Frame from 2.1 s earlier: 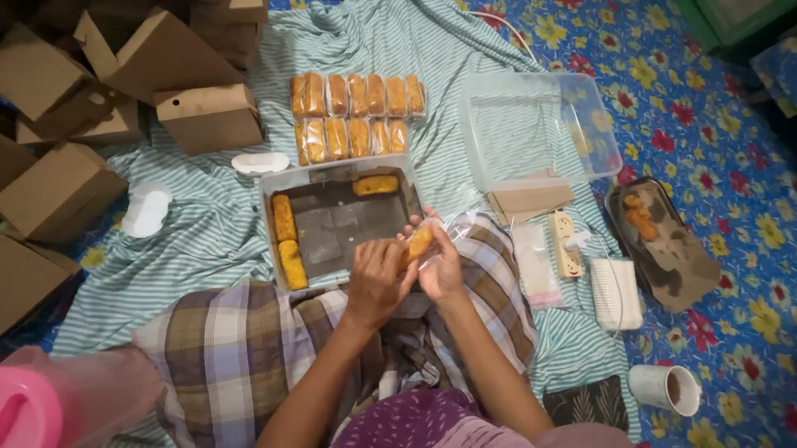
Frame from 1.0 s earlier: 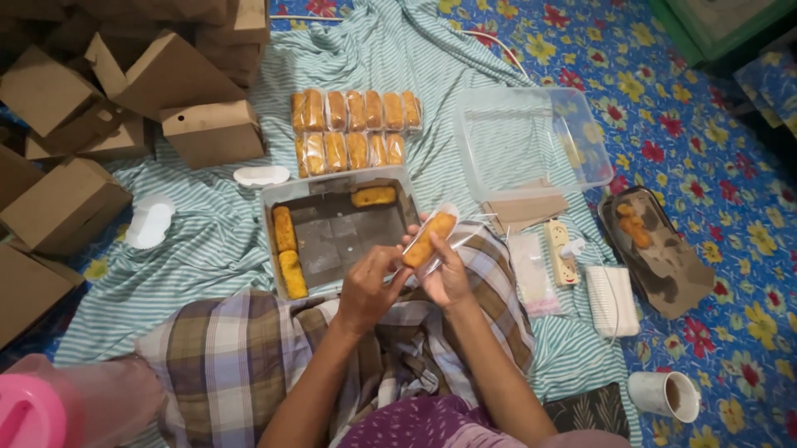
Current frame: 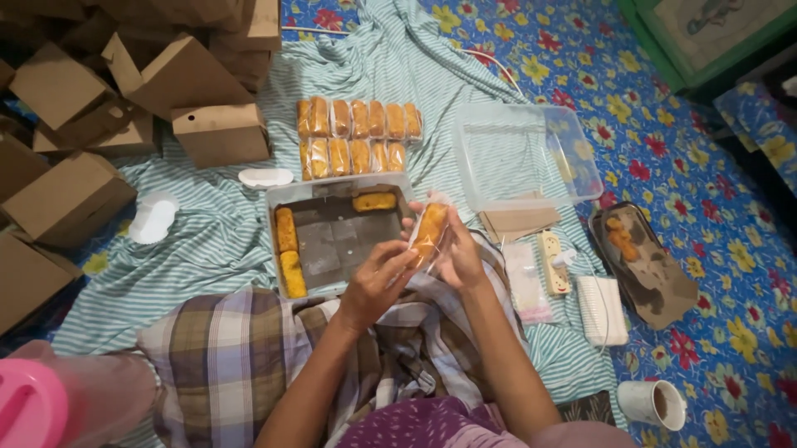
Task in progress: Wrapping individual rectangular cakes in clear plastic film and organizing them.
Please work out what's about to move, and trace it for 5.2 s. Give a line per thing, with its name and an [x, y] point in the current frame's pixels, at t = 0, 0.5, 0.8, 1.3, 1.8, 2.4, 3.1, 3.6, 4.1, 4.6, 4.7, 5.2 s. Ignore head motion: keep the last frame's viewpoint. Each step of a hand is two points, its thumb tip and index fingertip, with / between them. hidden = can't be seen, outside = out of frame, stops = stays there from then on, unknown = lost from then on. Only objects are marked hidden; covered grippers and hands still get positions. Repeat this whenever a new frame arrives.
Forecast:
golden rectangular cake in clear plastic wrapper: [428, 233] [425, 230] [425, 230] [428, 232] [418, 282] [426, 276] [421, 270] stops
left hand: [412, 268]/[416, 253] [405, 256]/[406, 254] [406, 257]/[404, 254] [417, 269]/[414, 269] [399, 251]/[396, 240] [398, 257]/[398, 258] [392, 254]/[393, 256] [399, 257]/[397, 255] [398, 253]/[393, 262] stops
right hand: [456, 207]/[429, 195] [433, 221]/[415, 212] [425, 229]/[408, 220] [430, 228]/[416, 223] [415, 286]/[400, 276] [429, 277]/[418, 261] [441, 258]/[444, 258] [443, 260]/[446, 256] [441, 260]/[440, 256] [441, 258]/[444, 261] [441, 257]/[447, 261] [444, 260]/[451, 262]

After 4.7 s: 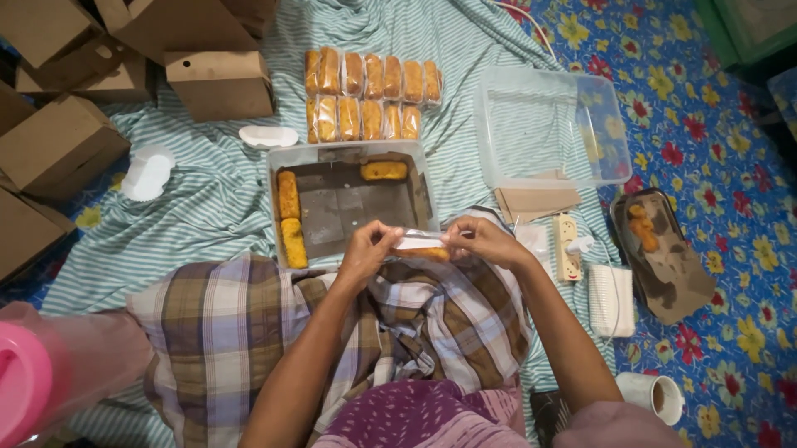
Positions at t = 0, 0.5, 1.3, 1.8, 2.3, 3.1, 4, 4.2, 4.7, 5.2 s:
golden rectangular cake in clear plastic wrapper: [422, 249] [423, 250] [422, 255] [429, 251] [430, 244] [417, 260] [433, 233] [459, 212] [462, 210] [466, 212]
left hand: [399, 232]/[393, 240] [402, 234]/[392, 239] [399, 237]/[391, 234] [385, 241]/[394, 232] [419, 268]/[413, 212] [404, 275]/[404, 241] [400, 234]/[393, 213] [402, 231]/[394, 236] [408, 258]/[425, 229] [410, 270]/[436, 232]
right hand: [444, 239]/[449, 244] [446, 242]/[453, 245] [448, 249]/[452, 242] [458, 245]/[449, 240] [458, 237]/[447, 234] [467, 222]/[448, 213] [447, 204]/[415, 217] [481, 184]/[455, 188] [486, 191]/[467, 188] [469, 199]/[470, 190]

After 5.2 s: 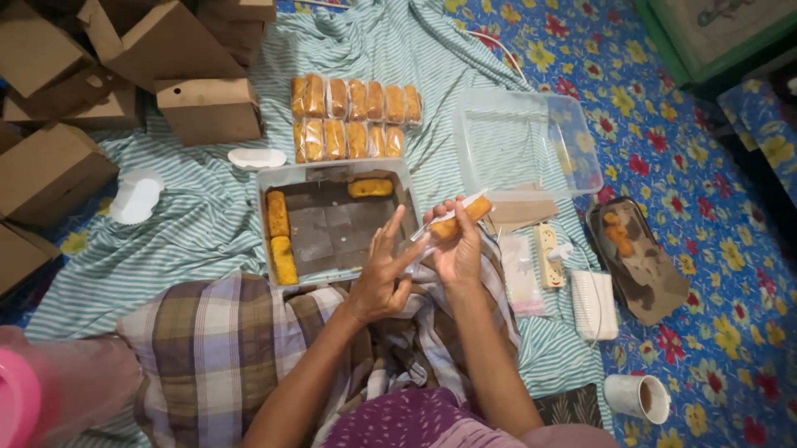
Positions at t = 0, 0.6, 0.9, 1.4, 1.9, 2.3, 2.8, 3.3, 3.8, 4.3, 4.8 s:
golden rectangular cake in clear plastic wrapper: [460, 218] [460, 218] [457, 220] [472, 218] [468, 221] [437, 235] [397, 261] [394, 268] stops
left hand: [408, 276]/[432, 237] [412, 278]/[430, 238] [425, 268]/[424, 245] [401, 251]/[410, 257] [401, 270]/[406, 267] [387, 237]/[392, 240] [381, 231]/[388, 224] [356, 221]/[371, 235] [365, 235]/[398, 242] stops
right hand: [461, 206]/[462, 197] [459, 205]/[461, 197] [455, 205]/[457, 200] [472, 203]/[473, 199] [467, 206]/[470, 199] [426, 232]/[430, 216] [378, 291]/[381, 268] [373, 299]/[374, 267] [380, 303]/[377, 267] [381, 302]/[380, 272] [384, 302]/[384, 275]

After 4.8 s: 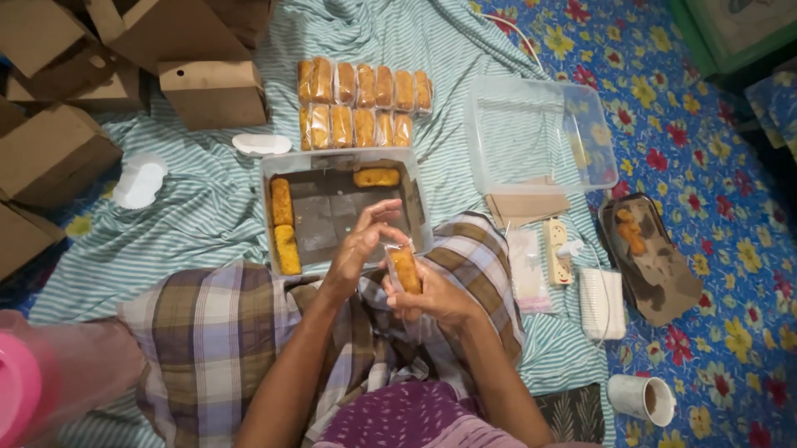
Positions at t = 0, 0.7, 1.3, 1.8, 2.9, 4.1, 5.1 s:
golden rectangular cake in clear plastic wrapper: [405, 269] [409, 269] [412, 265] [406, 269] [410, 266] [468, 228] [467, 229]
left hand: [374, 234]/[406, 242] [389, 247]/[401, 246] [393, 244]/[397, 243] [385, 253]/[401, 247] [391, 241]/[400, 243] [410, 263]/[414, 258] [410, 275]/[437, 250]
right hand: [388, 303]/[389, 275] [392, 300]/[391, 269] [395, 297]/[394, 266] [390, 306]/[392, 274] [390, 299]/[393, 274] [490, 209]/[471, 204] [456, 225]/[473, 207]

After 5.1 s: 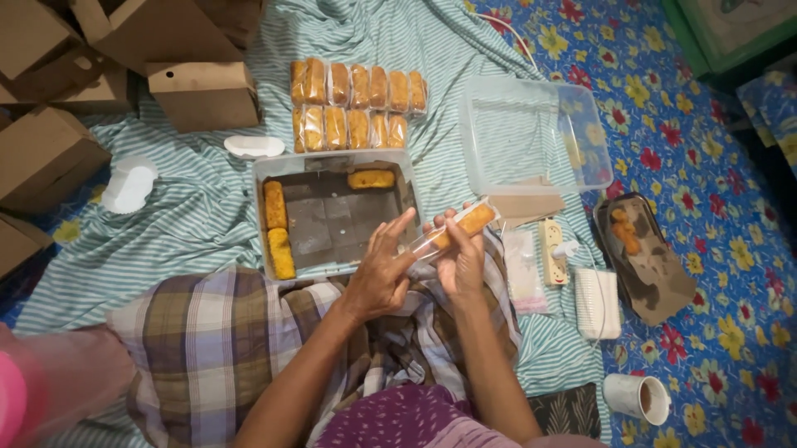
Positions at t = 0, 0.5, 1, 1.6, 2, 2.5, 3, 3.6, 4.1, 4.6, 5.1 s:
golden rectangular cake in clear plastic wrapper: [462, 227] [461, 229] [465, 226] [459, 227] [490, 224] [481, 226] [480, 224] [461, 228] [453, 234] stops
left hand: [405, 272]/[432, 248] [403, 276]/[432, 248] [408, 277]/[431, 257] [424, 263]/[418, 259] [411, 256]/[408, 255] [424, 265]/[417, 257] [408, 250]/[403, 246] [415, 256]/[411, 254] [415, 259]/[417, 242] [416, 260]/[411, 257] [419, 262]/[422, 242]
right hand: [451, 222]/[467, 205] [443, 225]/[464, 206] [456, 217]/[466, 206] [450, 221]/[460, 207] [480, 213]/[487, 204] [474, 214]/[485, 203] [470, 218]/[480, 204] [453, 225]/[463, 206] [441, 233]/[450, 212] [444, 231]/[456, 211] [442, 233]/[450, 216]

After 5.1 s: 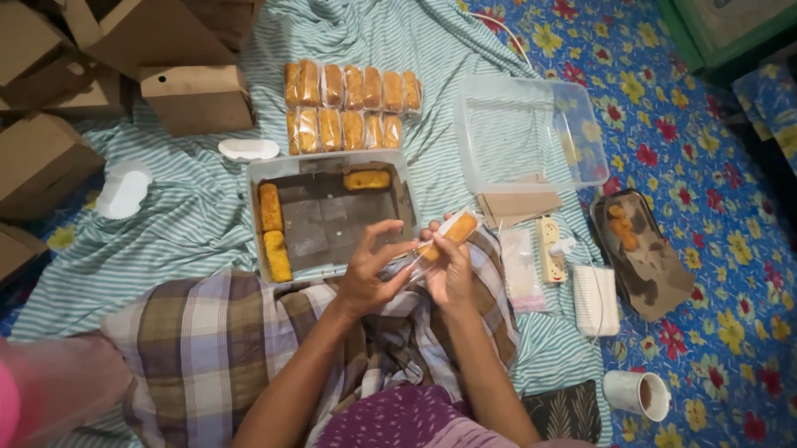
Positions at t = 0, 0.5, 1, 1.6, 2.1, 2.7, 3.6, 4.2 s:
left hand: [414, 266]/[416, 246] [412, 263]/[409, 261] [414, 266]/[404, 254] [414, 264]/[404, 254] [411, 258]/[403, 256] [415, 266]/[416, 253] [411, 258]/[411, 253] [409, 257]/[406, 253]
right hand: [437, 235]/[445, 218] [437, 231]/[448, 213] [428, 240]/[440, 217] [425, 240]/[437, 219] [451, 227]/[458, 214] [448, 230]/[448, 220] [427, 240]/[437, 219] [419, 252]/[438, 216]

